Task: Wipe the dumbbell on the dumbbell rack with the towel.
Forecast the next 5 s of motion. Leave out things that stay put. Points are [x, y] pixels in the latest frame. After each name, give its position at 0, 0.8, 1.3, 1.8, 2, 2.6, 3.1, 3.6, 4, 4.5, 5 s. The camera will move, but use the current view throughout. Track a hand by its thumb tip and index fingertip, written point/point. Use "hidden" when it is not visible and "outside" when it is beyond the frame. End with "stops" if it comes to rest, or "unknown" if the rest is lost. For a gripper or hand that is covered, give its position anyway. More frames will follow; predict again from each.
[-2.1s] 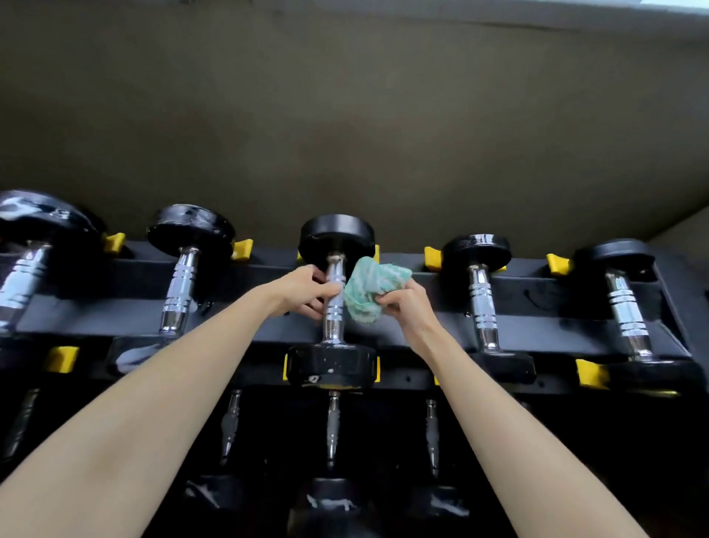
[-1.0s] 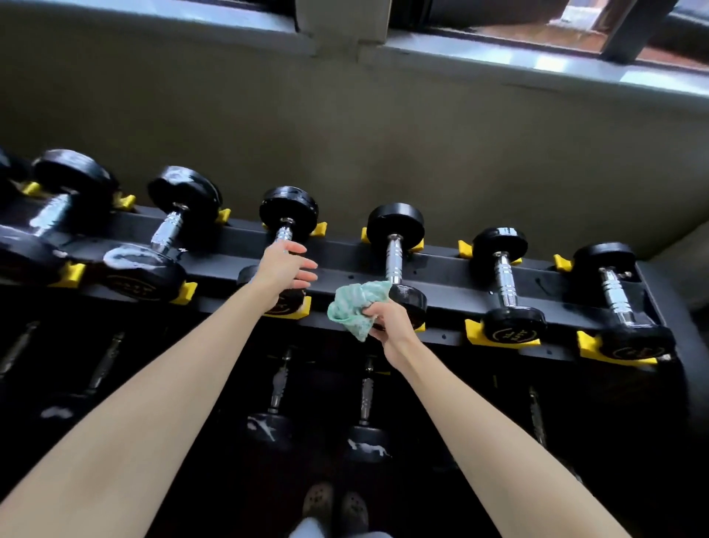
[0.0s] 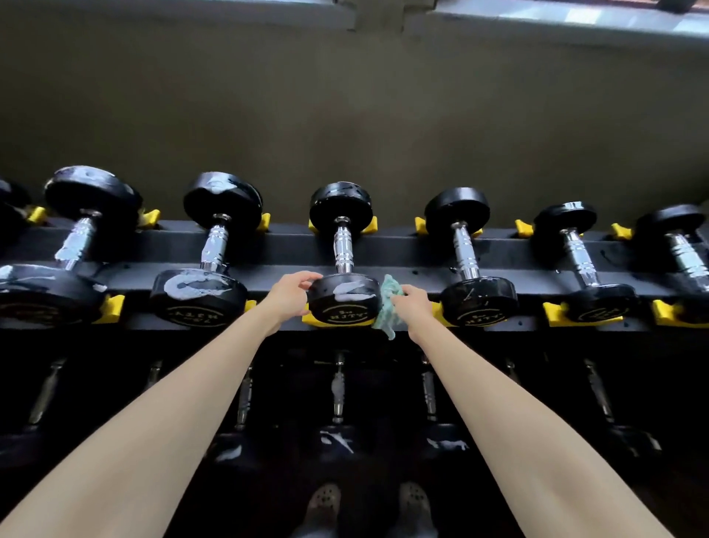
green towel: [389, 305] [339, 286] [405, 325] [407, 310] [407, 306] [370, 293] [374, 304] [376, 280] [366, 308] [388, 353] [407, 299]
left hand: [294, 299]/[319, 278] [291, 300]/[307, 283] [304, 279]/[327, 276] [361, 306]/[368, 276] [344, 304]/[355, 276] [319, 305]/[333, 273] [318, 306]/[331, 272] [320, 304]/[333, 273] [320, 304]/[333, 271] [325, 307]/[337, 274] [336, 302]/[352, 275]
right hand: [398, 301]/[388, 294] [345, 307]/[324, 300] [420, 317]/[404, 301] [421, 307]/[415, 292] [418, 311]/[415, 290] [384, 298]/[370, 275] [383, 312]/[375, 283] [391, 288]/[380, 266] [384, 303]/[368, 285] [401, 338]/[397, 347] [429, 304]/[421, 297]

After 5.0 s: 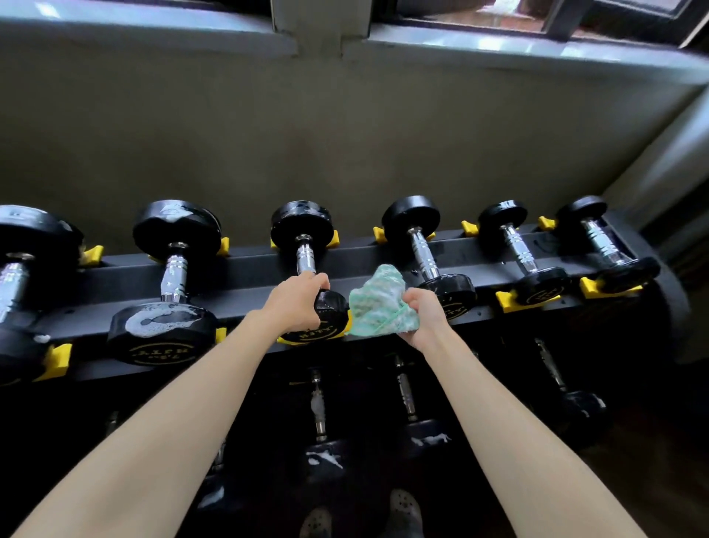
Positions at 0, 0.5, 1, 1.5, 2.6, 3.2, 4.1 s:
green towel: [380, 304] [358, 258] [354, 241] [339, 236] [357, 254] [300, 278] [330, 271]
left hand: [312, 317]/[323, 289] [336, 257]/[337, 268] [327, 224]/[353, 218] [285, 219]/[304, 217] [273, 260]/[283, 261] [268, 267]/[280, 263] [279, 258]/[289, 255]
right hand: [400, 307]/[393, 301] [376, 265]/[366, 237] [358, 231]/[341, 229] [342, 233]/[336, 224] [366, 256]/[356, 244] [315, 289]/[296, 277] [344, 277]/[327, 264]

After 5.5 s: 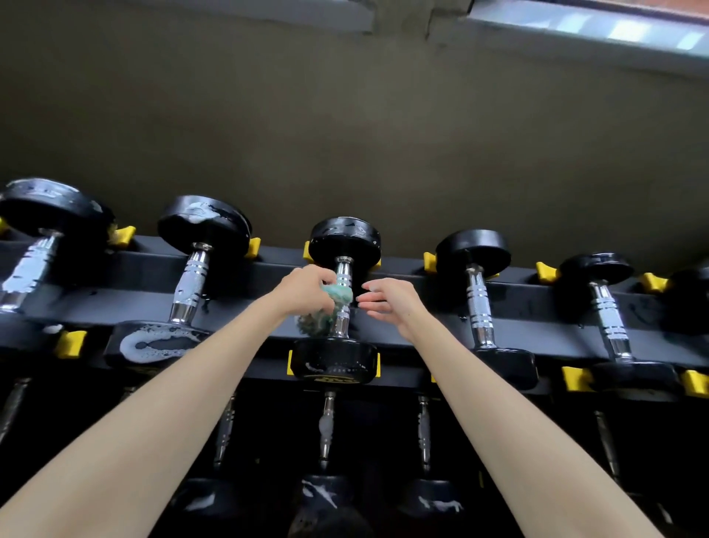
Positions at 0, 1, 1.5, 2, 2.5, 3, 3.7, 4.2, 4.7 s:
green towel: [329, 303] [417, 284] [413, 270] [391, 248] [361, 258] [375, 241] [373, 249] [383, 269] [329, 227]
black dumbbell with chrome handle: [342, 297] [342, 297] [337, 301] [323, 299] [310, 296] [326, 298] [329, 298] [334, 301] [338, 301]
left hand: [327, 309]/[327, 300] [353, 255]/[363, 252] [349, 283]/[340, 285] [335, 288]/[332, 282] [324, 286]/[322, 280] [337, 289]/[336, 284] [343, 292]/[341, 291] [345, 294]/[346, 291] [337, 295]/[332, 283]
right hand: [370, 289]/[362, 288] [424, 263]/[415, 269] [413, 264]/[407, 261] [395, 242]/[392, 237] [368, 260]/[355, 246] [379, 237]/[374, 223] [382, 248]/[372, 234] [388, 269]/[390, 261] [329, 220]/[325, 227]

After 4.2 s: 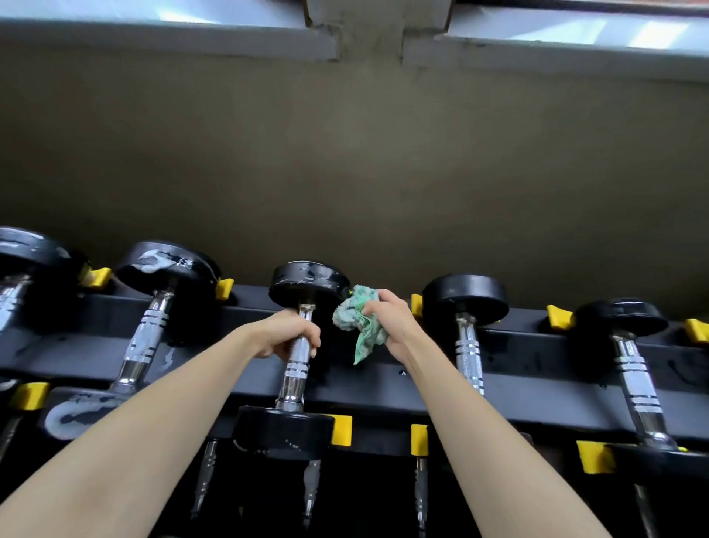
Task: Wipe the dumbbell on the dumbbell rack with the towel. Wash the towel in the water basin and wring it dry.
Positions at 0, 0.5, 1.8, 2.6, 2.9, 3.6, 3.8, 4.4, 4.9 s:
green towel: [359, 318] [289, 277] hidden hidden outside outside outside outside outside
left hand: [314, 346]/[313, 345] [301, 352]/[300, 335] unknown
right hand: [365, 317]/[366, 309] [288, 269]/[285, 277] unknown

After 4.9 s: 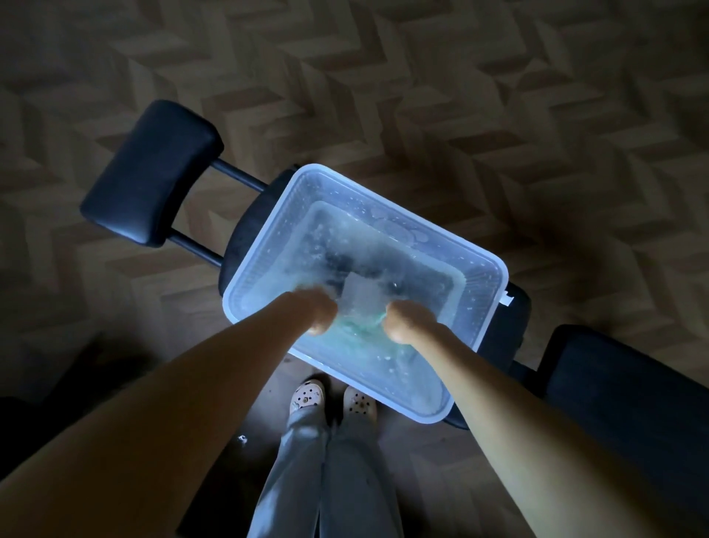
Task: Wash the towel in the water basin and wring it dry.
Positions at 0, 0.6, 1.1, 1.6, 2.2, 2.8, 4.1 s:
green towel: [360, 331] [353, 330] [347, 334] [355, 293] [376, 282] [374, 289] hidden
left hand: [312, 309]/[317, 306] [318, 310]/[342, 292] [313, 323]/[326, 312] [365, 295]/[364, 288] [349, 248]/[360, 255] [361, 243]/[368, 258] unknown
right hand: [394, 320]/[390, 313] [346, 343]/[364, 295] [370, 340]/[349, 309] [345, 336]/[338, 298] [375, 253]/[362, 260] [380, 257]/[366, 266] unknown

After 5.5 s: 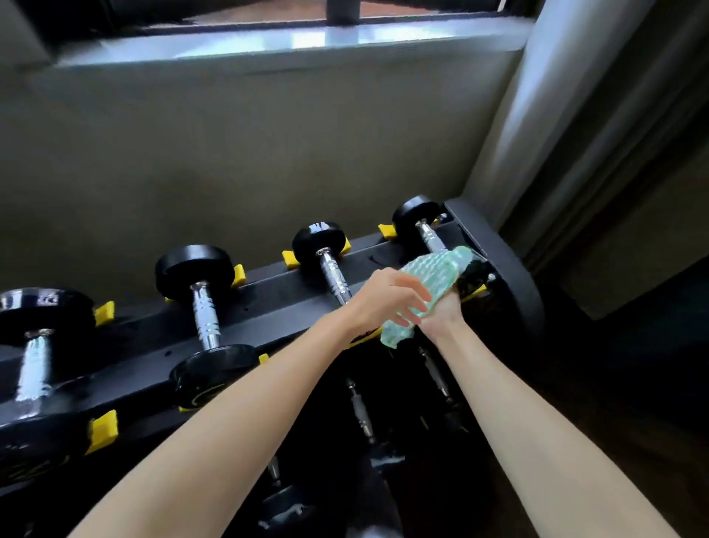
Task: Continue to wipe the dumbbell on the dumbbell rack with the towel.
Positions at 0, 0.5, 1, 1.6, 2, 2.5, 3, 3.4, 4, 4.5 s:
green towel: [430, 286] [331, 266] [338, 295] [346, 306] [354, 302] [382, 292] [348, 316] [382, 276] [326, 227] [334, 260]
left hand: [412, 302]/[429, 301] [283, 290]/[294, 280] [303, 306]/[299, 295] [299, 327]/[301, 320] [310, 305]/[313, 301] [309, 308]/[312, 308] [292, 276]/[304, 301] [333, 274]/[326, 285] [340, 275]/[327, 282] [307, 281]/[300, 268]
right hand: [439, 275]/[411, 274] [308, 246]/[314, 263] [334, 304]/[335, 303] [336, 346]/[323, 318] [357, 319]/[350, 317] [378, 279]/[371, 288] [368, 333]/[354, 340] [387, 248]/[382, 255] [314, 233]/[295, 231] [342, 277]/[314, 280]

